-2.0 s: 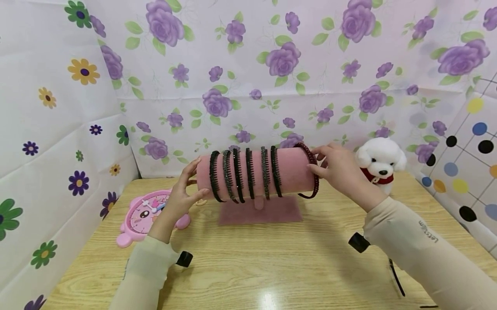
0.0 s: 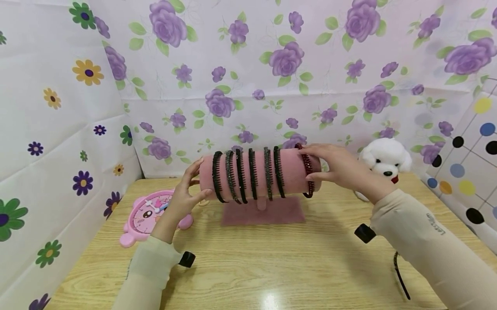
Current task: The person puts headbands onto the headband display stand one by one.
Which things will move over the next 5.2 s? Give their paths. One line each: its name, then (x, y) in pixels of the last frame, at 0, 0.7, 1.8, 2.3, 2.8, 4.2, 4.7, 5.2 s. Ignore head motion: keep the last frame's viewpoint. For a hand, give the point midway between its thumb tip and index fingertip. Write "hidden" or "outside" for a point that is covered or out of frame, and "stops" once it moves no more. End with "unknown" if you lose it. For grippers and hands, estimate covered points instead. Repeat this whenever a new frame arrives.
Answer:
dark red beaded headband: (308, 169) (301, 170) (291, 169) stops
right hand: (299, 164) (291, 165) (282, 166) (281, 166) (288, 162) (345, 184) (370, 194) (384, 207)

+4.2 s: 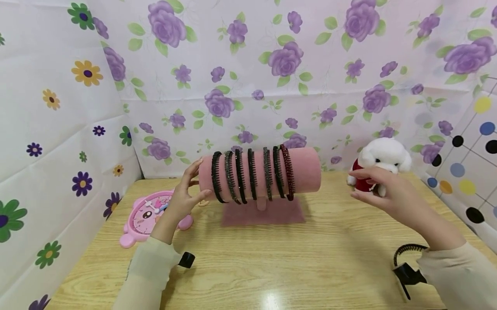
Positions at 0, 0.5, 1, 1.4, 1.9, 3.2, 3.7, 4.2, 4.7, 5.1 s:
black toothed headband: (419, 247) (419, 247) (419, 247) (419, 247) (419, 247) (433, 253) (433, 245) (426, 230) (416, 209) (402, 189)
right hand: (345, 184) (370, 193) (384, 207) (391, 219) (400, 237) (413, 245) (413, 237) (406, 223) (390, 200) (378, 183)

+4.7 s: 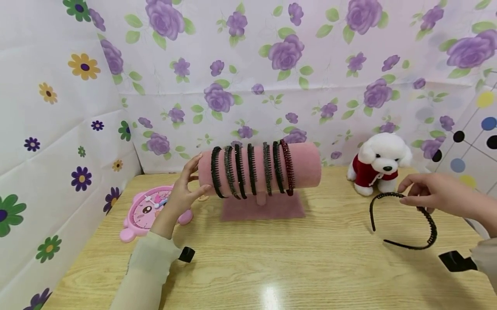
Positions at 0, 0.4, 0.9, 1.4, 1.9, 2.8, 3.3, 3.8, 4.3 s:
black toothed headband: (416, 205) (402, 185) (376, 164) (350, 154) (329, 152) (319, 162) (315, 162) (314, 163) (309, 164)
right hand: (389, 196) (378, 179) (356, 159) (330, 145) (313, 143) (306, 151) (302, 150) (303, 149) (303, 164)

